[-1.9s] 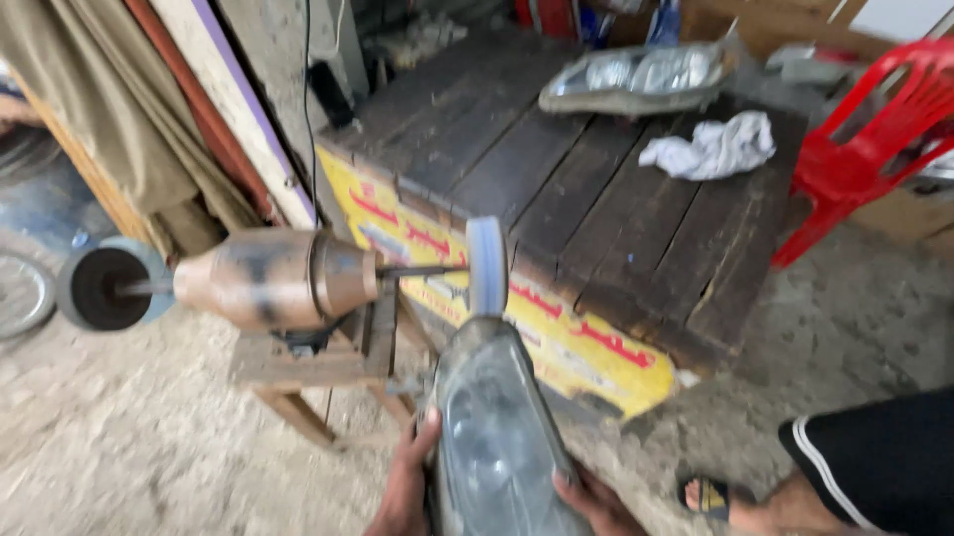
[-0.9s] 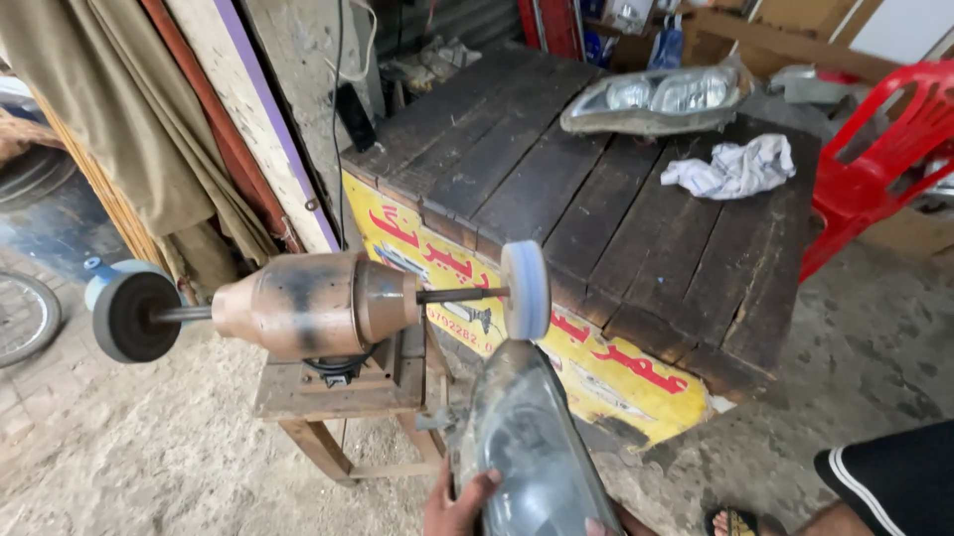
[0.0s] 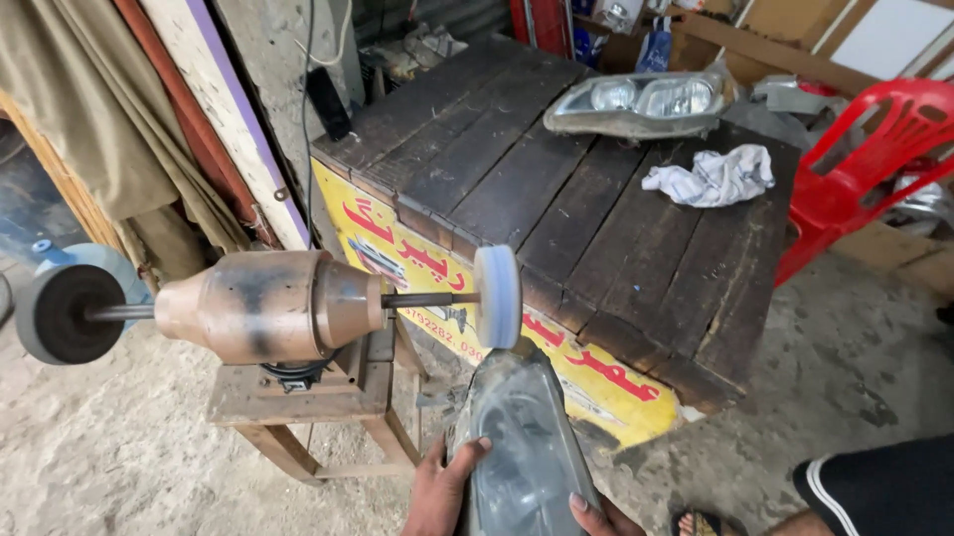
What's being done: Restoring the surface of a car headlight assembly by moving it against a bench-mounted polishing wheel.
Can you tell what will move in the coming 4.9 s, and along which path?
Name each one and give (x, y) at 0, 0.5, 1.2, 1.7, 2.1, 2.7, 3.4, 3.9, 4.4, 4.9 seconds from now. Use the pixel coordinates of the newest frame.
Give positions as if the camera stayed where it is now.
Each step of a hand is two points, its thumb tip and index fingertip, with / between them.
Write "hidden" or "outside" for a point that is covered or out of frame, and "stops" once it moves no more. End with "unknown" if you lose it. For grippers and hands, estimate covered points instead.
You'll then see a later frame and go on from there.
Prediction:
cloudy car headlight assembly: (528, 473) (509, 474) (525, 469) (521, 511) (505, 510) (500, 508) (505, 507) (509, 492) (503, 488) (521, 488)
left hand: (483, 441)/(447, 437) (467, 428)/(440, 423) (480, 419)/(453, 420) (466, 422)/(464, 421) (454, 425)/(455, 424) (448, 417)/(447, 416) (454, 425)/(447, 420) (453, 421)/(451, 422) (448, 479)/(429, 457) (472, 492)/(431, 462)
right hand: (575, 514)/(570, 493) (556, 528)/(547, 493) (570, 517)/(561, 476) (555, 472)/(542, 462) (540, 472)/(524, 471) (532, 463)/(521, 461) (539, 470)/(526, 463) (540, 458)/(529, 451) (549, 506)/(553, 484) (569, 530)/(577, 506)

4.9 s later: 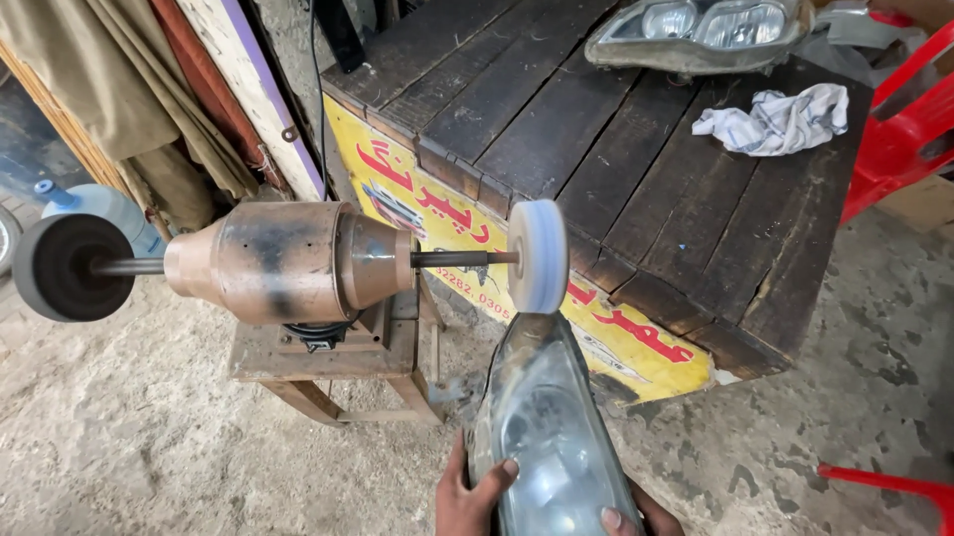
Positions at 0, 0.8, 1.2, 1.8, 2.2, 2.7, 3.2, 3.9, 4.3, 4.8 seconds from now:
cloudy car headlight assembly: (555, 462) (570, 473) (586, 465) (567, 463) (544, 451) (570, 450) (569, 448) (534, 454) (549, 458) (548, 444)
left hand: (507, 468)/(460, 431) (533, 420)/(506, 392) (548, 408)/(504, 385) (529, 394)/(512, 375) (486, 398)/(484, 384) (517, 391)/(483, 381) (509, 391)/(502, 387) (463, 409)/(470, 399) (473, 410)/(485, 409) (464, 398)/(483, 398)
right hand: (604, 505)/(609, 478) (612, 448)/(585, 437) (629, 528)/(617, 445) outside/(612, 440) (571, 413)/(556, 407) (572, 454)/(578, 378) (594, 413)/(579, 407) (559, 410)/(549, 402) (571, 414)/(564, 404) (557, 394)/(551, 399)

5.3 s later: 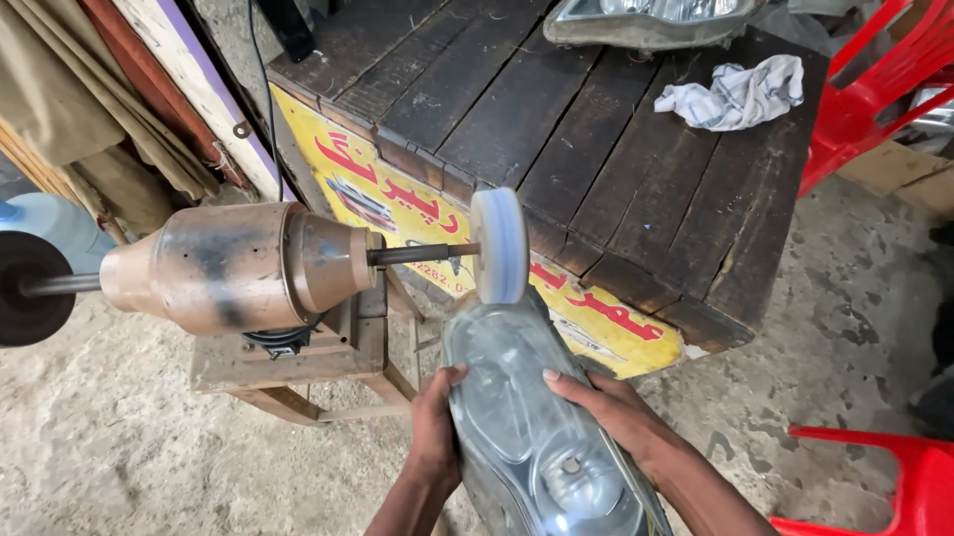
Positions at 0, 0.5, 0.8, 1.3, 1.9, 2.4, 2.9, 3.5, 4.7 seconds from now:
cloudy car headlight assembly: (537, 424) (546, 430) (513, 422) (563, 429) (565, 430) (553, 428) (551, 424) (541, 433) (534, 421)
left hand: (462, 370)/(472, 372) (473, 364)/(485, 363) (439, 364)/(457, 359) (488, 363)/(495, 371) (504, 362)/(499, 354) (503, 351)/(493, 353) (507, 362)/(486, 352) (506, 374)/(483, 359) (485, 359)/(464, 349)
right hand: (545, 373)/(541, 374) (554, 370)/(548, 372) (520, 365)/(513, 377) (573, 375)/(566, 380) (586, 385)/(565, 393) (569, 379)/(546, 390) (579, 379)/(564, 385) (565, 399)/(543, 397) (551, 379)/(541, 384)

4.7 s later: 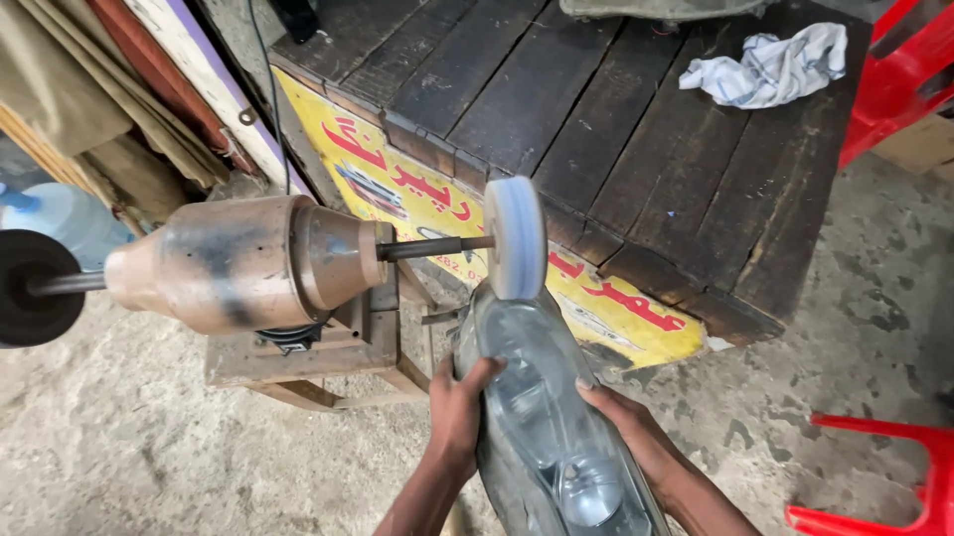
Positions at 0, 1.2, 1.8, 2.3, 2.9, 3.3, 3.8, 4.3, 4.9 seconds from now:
cloudy car headlight assembly: (552, 426) (545, 441) (581, 474) (773, 439) (711, 272) (675, 285) (710, 283) (727, 293) (651, 305)
left hand: (499, 363)/(477, 348) (483, 398)/(471, 392) (518, 419)/(528, 413) (662, 374)/(627, 378) (353, 270)/(464, 253) (258, 292)/(378, 249) (292, 338)/(402, 252) (353, 371)/(410, 288) (268, 334)/(372, 290)
right hand: (569, 382)/(558, 386) (568, 417)/(562, 393) (611, 450)/(600, 440) (852, 461)/(792, 431) outside outside outside outside outside

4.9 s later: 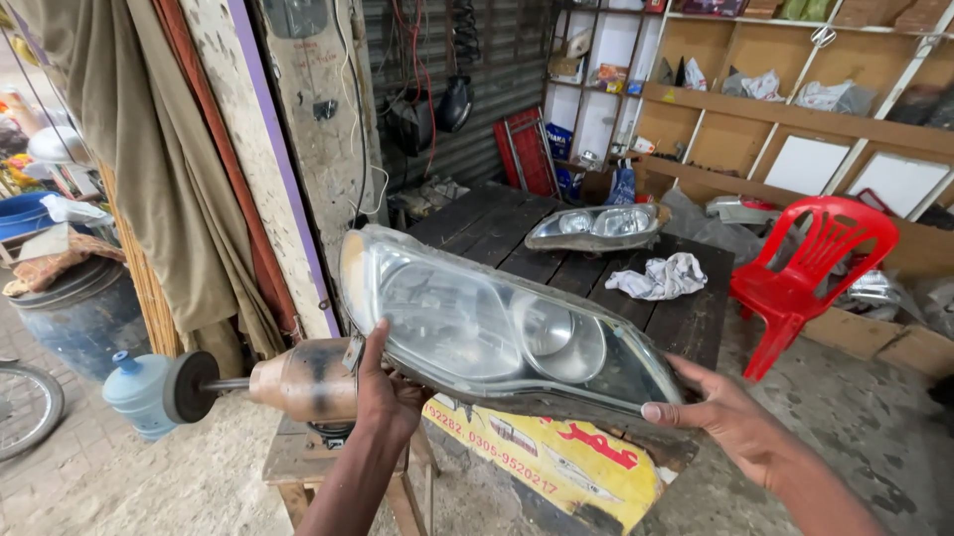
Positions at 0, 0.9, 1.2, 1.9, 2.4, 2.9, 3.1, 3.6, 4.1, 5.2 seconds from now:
cloudy car headlight assembly: (504, 331) (486, 351) (501, 358) (508, 362) (517, 360) (516, 369) (519, 369) (515, 370) (509, 375) (553, 402)
left hand: (388, 325)/(411, 340) (360, 351)/(382, 377) (382, 357)/(406, 370) (390, 362)/(409, 378) (398, 362)/(410, 387) (406, 369)/(421, 384) (406, 370)/(417, 390) (402, 373)/(412, 391) (401, 364)/(418, 377) (507, 370)/(478, 372)
right hand: (649, 411)/(661, 358) (630, 443)/(637, 376) (661, 443)/(667, 377) (664, 442)/(666, 377) (675, 456)/(674, 394) (676, 454)/(678, 393) (677, 456)/(679, 393) (664, 455)/(667, 395) (681, 417)/(661, 392) (606, 323)/(634, 289)

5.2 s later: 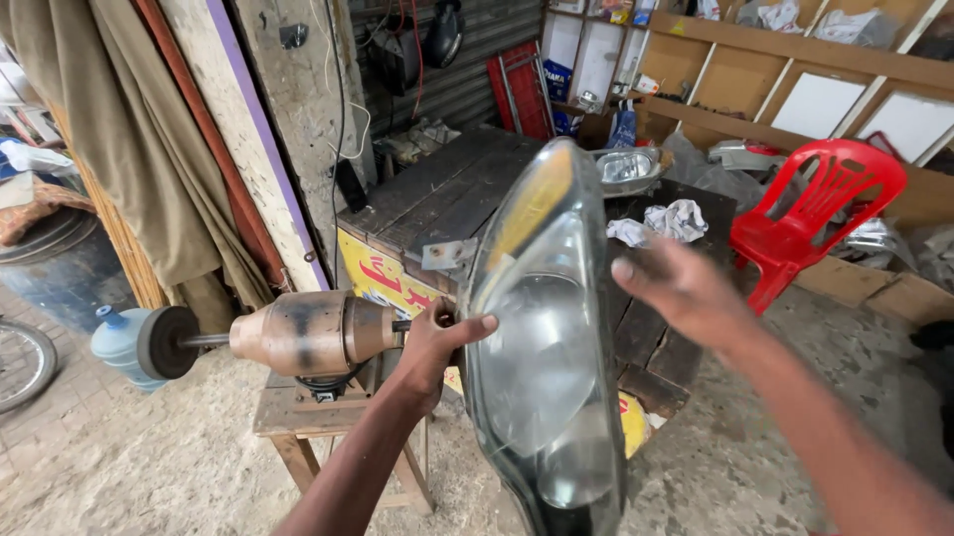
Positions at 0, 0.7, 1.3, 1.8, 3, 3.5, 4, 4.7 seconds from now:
cloudy car headlight assembly: (549, 350) (538, 404) (604, 393) (581, 431) (452, 431) (438, 416) (428, 413) (434, 405)
left hand: (500, 317)/(469, 319) (521, 386)/(500, 336) (435, 361)/(457, 384) (362, 394)/(381, 428) (292, 400)/(283, 418) (277, 404)/(260, 430) (278, 423)/(260, 445) (281, 411)/(269, 427)
right hand: (609, 266)/(639, 229) (595, 357)/(631, 311) (702, 326)/(771, 338) (720, 359)/(762, 397) (564, 399)/(570, 415) (542, 396)/(558, 378) (522, 375)/(533, 362) (524, 372)/(535, 362)

